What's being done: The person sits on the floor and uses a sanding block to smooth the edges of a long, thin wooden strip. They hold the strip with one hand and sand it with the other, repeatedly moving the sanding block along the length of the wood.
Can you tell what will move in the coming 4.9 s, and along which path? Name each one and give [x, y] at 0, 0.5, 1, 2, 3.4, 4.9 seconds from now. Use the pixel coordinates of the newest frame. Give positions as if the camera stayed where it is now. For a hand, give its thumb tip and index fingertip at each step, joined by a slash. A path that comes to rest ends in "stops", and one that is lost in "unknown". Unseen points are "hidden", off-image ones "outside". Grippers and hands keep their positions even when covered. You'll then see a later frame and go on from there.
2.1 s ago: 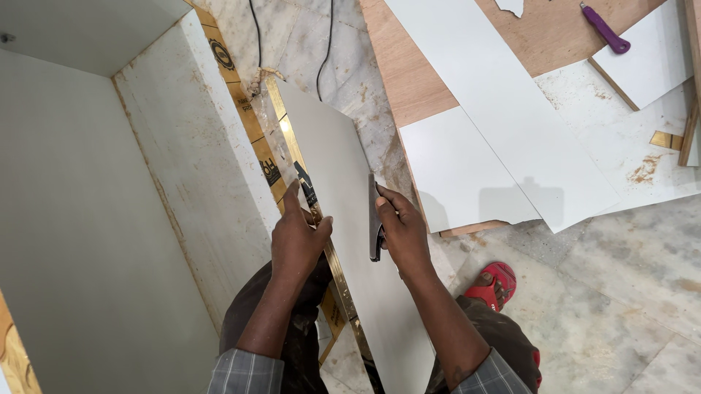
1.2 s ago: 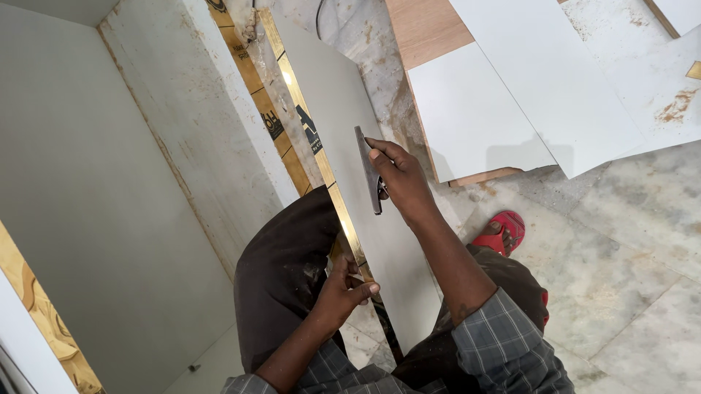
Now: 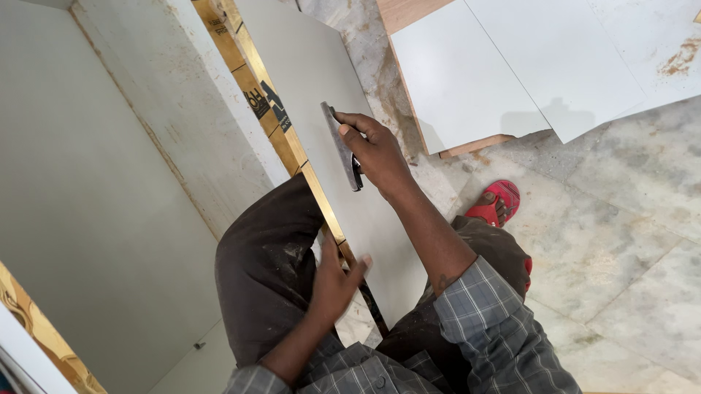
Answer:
white laminated board with gold edge: [329, 159] [334, 148] [353, 203] [376, 264] [370, 234] [370, 231]
dark gray sanding block: [343, 147] [357, 159] [396, 244] [425, 333] [359, 272] [372, 309]
left hand: [368, 256]/[338, 224] [354, 229]/[336, 208] [382, 297]/[374, 286] [372, 309]/[340, 282] [329, 244]/[350, 238] [324, 249]/[342, 239]
right hand: [342, 129]/[338, 119] [359, 142]/[355, 136] [405, 230]/[395, 219] [433, 327]/[425, 309] [363, 272]/[354, 254] [370, 313]/[362, 292]

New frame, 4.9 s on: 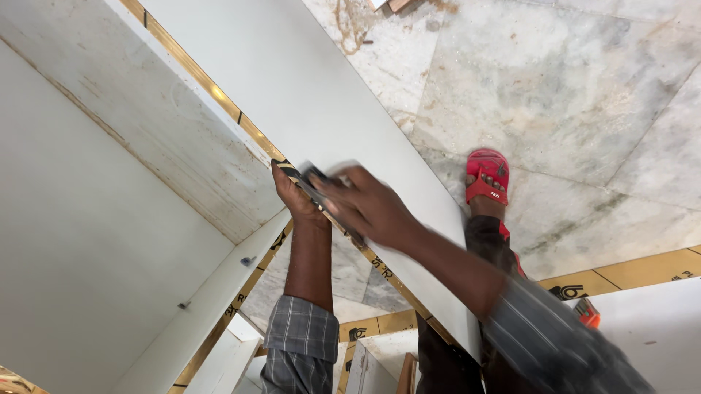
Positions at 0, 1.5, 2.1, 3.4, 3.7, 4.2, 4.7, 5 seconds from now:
white laminated board with gold edge: [323, 126] [340, 164] [349, 166] [295, 100] [301, 107] [315, 131] [299, 102] [297, 111]
dark gray sanding block: [329, 199] [412, 238] [410, 293] [267, 127] [320, 178] [231, 72] [408, 229] [421, 245]
left hand: [272, 158]/[293, 144] [416, 304]/[380, 280] [284, 200]/[275, 183] [300, 191]/[312, 167] [304, 188]/[313, 167] [308, 189]/[313, 169] [287, 144]/[242, 128] [247, 115]/[233, 123]
right hand: [327, 206]/[310, 180] [414, 234]/[403, 213] [413, 303]/[399, 278] [270, 131]/[249, 104] [323, 182]/[301, 154] [228, 64]/[209, 38] [414, 214]/[407, 200] [434, 230]/[419, 222]

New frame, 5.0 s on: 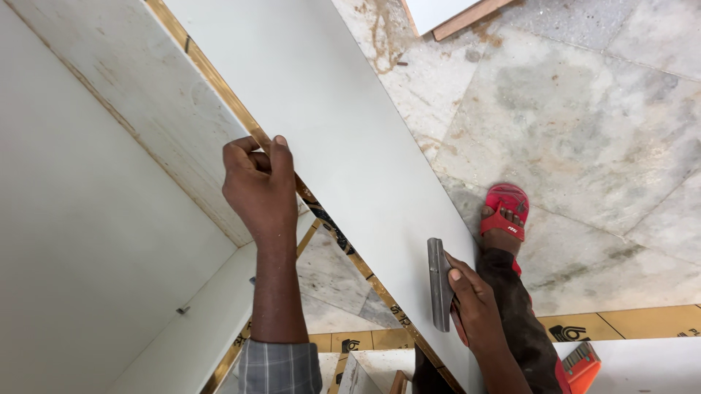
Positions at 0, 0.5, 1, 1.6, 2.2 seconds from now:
white laminated board with gold edge: [334, 142] [350, 161] [358, 182] [380, 227] [376, 198]
dark gray sanding block: [439, 285] [460, 272] [465, 282] [464, 291] [472, 285]
left hand: [282, 142]/[265, 149] [347, 236]/[318, 226] [448, 366]/[418, 342] outside/[456, 392] [417, 293]/[360, 270]
right hand: [456, 272]/[438, 258] [476, 259]/[459, 245] [478, 267]/[463, 253] [476, 281]/[461, 265] [488, 270]/[466, 258]

